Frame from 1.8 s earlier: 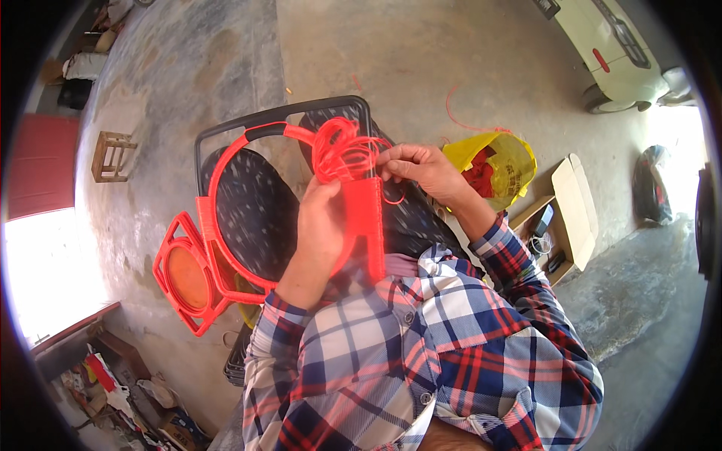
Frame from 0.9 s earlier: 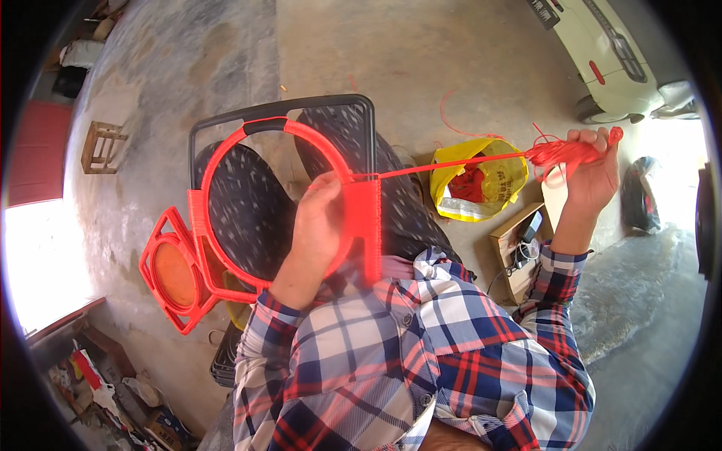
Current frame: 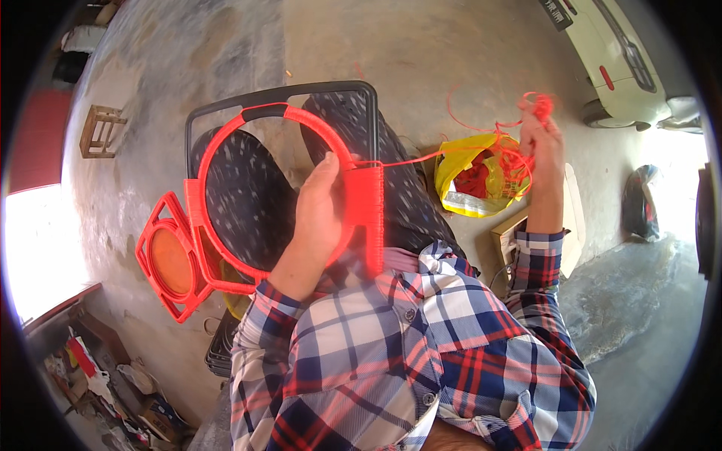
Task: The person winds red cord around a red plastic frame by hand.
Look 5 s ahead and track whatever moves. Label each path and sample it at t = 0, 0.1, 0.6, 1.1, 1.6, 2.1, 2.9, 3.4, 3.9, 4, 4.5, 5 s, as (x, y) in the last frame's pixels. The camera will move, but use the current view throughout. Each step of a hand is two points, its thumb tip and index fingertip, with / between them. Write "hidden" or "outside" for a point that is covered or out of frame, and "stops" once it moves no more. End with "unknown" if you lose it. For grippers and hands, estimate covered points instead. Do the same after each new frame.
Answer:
black square frame with red cord-wrapped ring: (280, 189) (278, 190) (281, 193) (281, 191) (275, 186) (223, 179) (200, 166) (227, 128) (159, 148) (154, 142) (160, 162) (229, 148)
bundle of red cord: (528, 141) (498, 134) (417, 169) (434, 163) (444, 174) (415, 192) (428, 181) (426, 178) (419, 182) (419, 182) (367, 190) (373, 170)
left hand: (327, 156)/(355, 159) (329, 159)/(351, 159) (334, 173)/(346, 168) (340, 168)/(356, 165) (342, 161)/(356, 160) (240, 171)/(311, 173) (146, 277)/(248, 165) (136, 217)/(222, 101) (89, 233)/(156, 131) (91, 240)/(132, 154) (88, 171)/(209, 138) (269, 108)/(301, 99)
right hand: (522, 115)/(515, 110) (487, 124)/(484, 116) (393, 163)/(402, 176) (413, 162)/(413, 169) (450, 163)/(429, 149) (416, 183)/(406, 178) (426, 157)/(419, 158) (428, 154)/(419, 153) (420, 155)/(412, 157) (417, 157)/(408, 153) (357, 199)/(325, 170) (351, 167)/(341, 159)

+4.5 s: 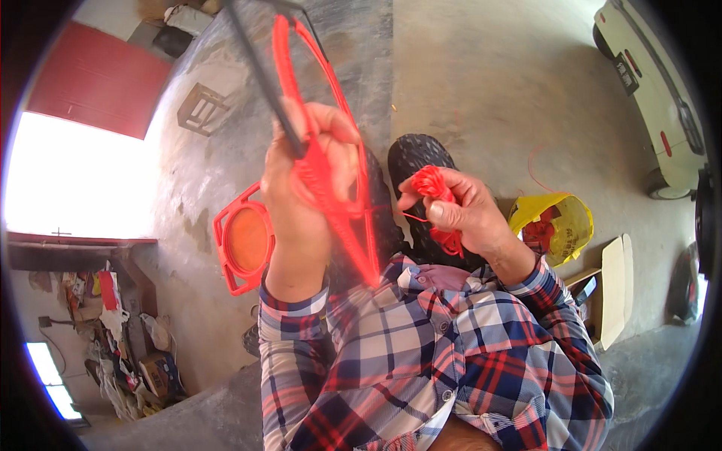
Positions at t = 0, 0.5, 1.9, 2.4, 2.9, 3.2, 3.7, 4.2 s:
black square frame with red cord-wrapped ring: (314, 133) (339, 154) (362, 196) (361, 198) (349, 196) (353, 208) stops
bundle of red cord: (438, 207) (445, 202) (454, 230) (453, 230) (455, 215) (448, 218) (454, 213) (457, 211)
left hand: (261, 115)/(347, 132) (377, 133)/(401, 133) (408, 203)/(424, 192) (407, 199)/(426, 190) (386, 198)/(413, 181) (398, 207)/(422, 201) (409, 201)/(422, 207) (410, 199)/(415, 205)
right hand: (429, 210)/(410, 187) (428, 195)/(422, 188) (435, 222)/(430, 219) (436, 225)/(430, 222) (447, 193)/(441, 193) (427, 203)/(429, 203) (442, 191)/(445, 197) (442, 192)/(447, 195)

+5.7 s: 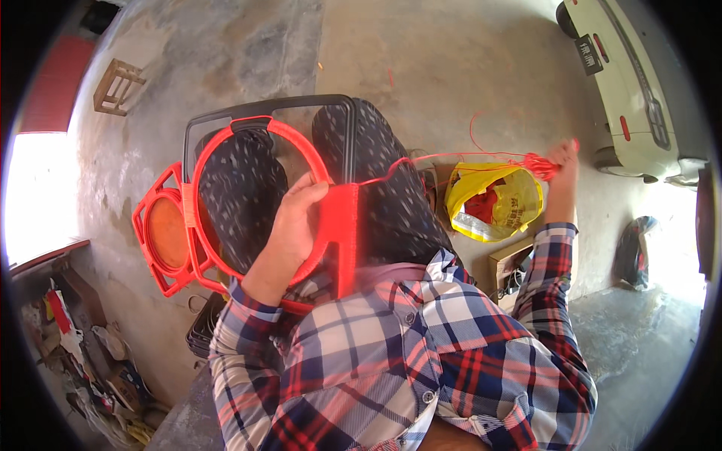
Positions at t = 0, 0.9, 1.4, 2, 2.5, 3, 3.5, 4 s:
black square frame with red cord-wrapped ring: (269, 203) (281, 198) (279, 200) (280, 197) stops
bundle of red cord: (546, 165) (345, 174) (454, 195) (469, 166) (428, 182) (429, 149) (371, 172) (347, 169)
left hand: (323, 187)/(331, 180) (309, 185)/(318, 188) (307, 171)/(319, 168) (326, 181)/(350, 169) (338, 191)/(355, 181) (329, 187)/(346, 178) (333, 196)/(330, 181) (347, 197)/(346, 170)
right hand: (563, 138)/(557, 144) (378, 159)/(380, 117) (467, 192)/(463, 184) (465, 152)/(456, 152) (411, 185)/(419, 193) (423, 153)/(422, 147) (403, 166)/(405, 158) (374, 196)/(367, 183)

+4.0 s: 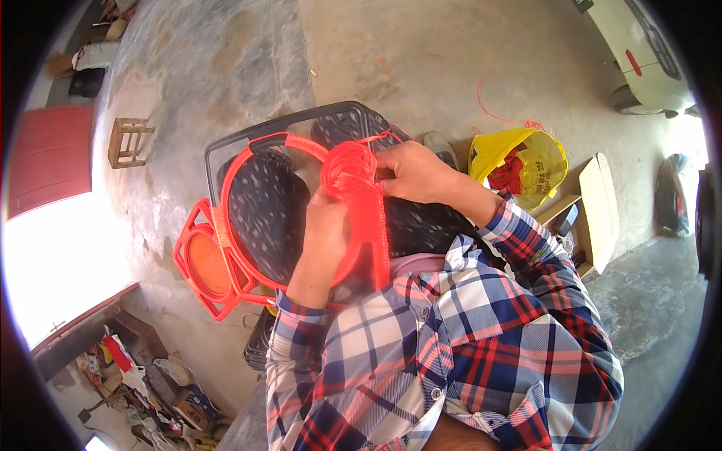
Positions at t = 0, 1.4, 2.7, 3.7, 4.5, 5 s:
bundle of red cord: (349, 169) (585, 119) (368, 160) (370, 186) (368, 164) (457, 88)
left hand: (355, 197)/(348, 171) (351, 197)/(337, 178) (356, 186)/(352, 180) (349, 191)/(345, 189) (359, 190)/(353, 188) (344, 195)/(342, 195)
right hand: (380, 190)/(373, 178) (638, 98)/(629, 107) (371, 169)/(374, 157) (384, 194)/(364, 170) (364, 178)/(375, 161) (502, 64)/(490, 61)

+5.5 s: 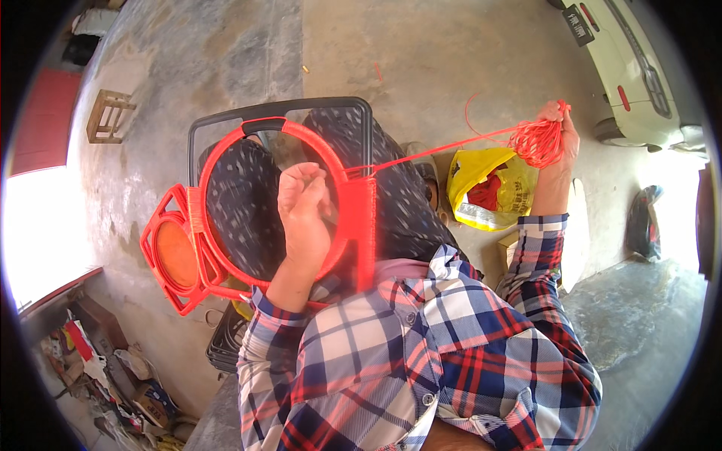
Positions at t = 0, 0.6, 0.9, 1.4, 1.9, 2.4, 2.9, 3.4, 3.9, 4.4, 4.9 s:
bundle of red cord: (541, 138) (388, 152) (422, 163) (517, 122) (523, 133) (354, 163) (405, 149) (365, 199) (375, 184) (387, 155) (532, 113)
left hand: (319, 182)/(316, 168) (326, 172)/(329, 161) (323, 172)/(328, 161) (339, 187)/(327, 162) (332, 182)/(324, 166) (330, 176)/(323, 158) (340, 177)/(336, 181) (336, 186)/(334, 187) (374, 194)/(355, 182) (351, 186)/(344, 182) (326, 178)/(320, 168)
right hand: (566, 108)/(562, 106) (377, 159)/(379, 151) (404, 140)/(421, 149) (568, 64)/(555, 79) (544, 87)/(530, 88) (358, 167)/(357, 154) (387, 133)/(374, 138) (362, 202)/(353, 175) (364, 172)/(368, 163) (392, 150)/(381, 139) (562, 106)/(549, 103)

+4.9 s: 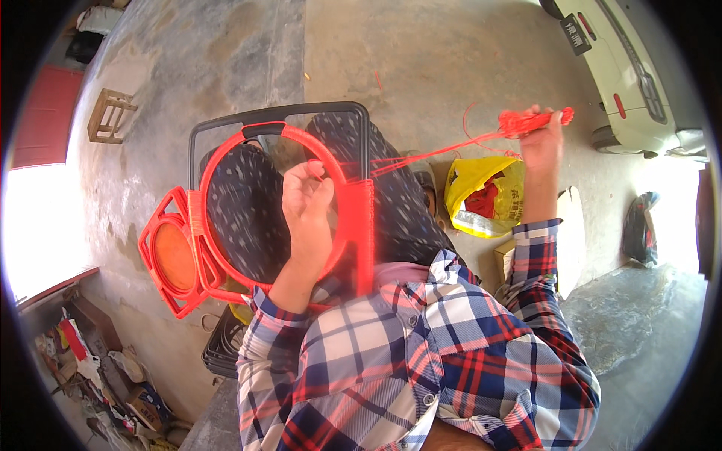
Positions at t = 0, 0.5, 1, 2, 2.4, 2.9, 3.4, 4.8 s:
bundle of red cord: (530, 121) (540, 115) (445, 135) (376, 216) (481, 148) (583, 128) (506, 145) (394, 175)
left hand: (329, 182)/(323, 173) (323, 186)/(315, 166) (346, 189)/(343, 174) (304, 174)/(295, 165) (326, 182)/(321, 174) (342, 186)/(350, 178) (334, 185)/(342, 181) (336, 198)/(344, 188)
right hand: (559, 113)/(546, 110) (570, 109)/(555, 106) (456, 114)/(443, 108) (383, 218)/(374, 202) (540, 125)/(517, 108) (620, 119)/(611, 109) (514, 123)/(506, 126) (375, 191)/(382, 195)

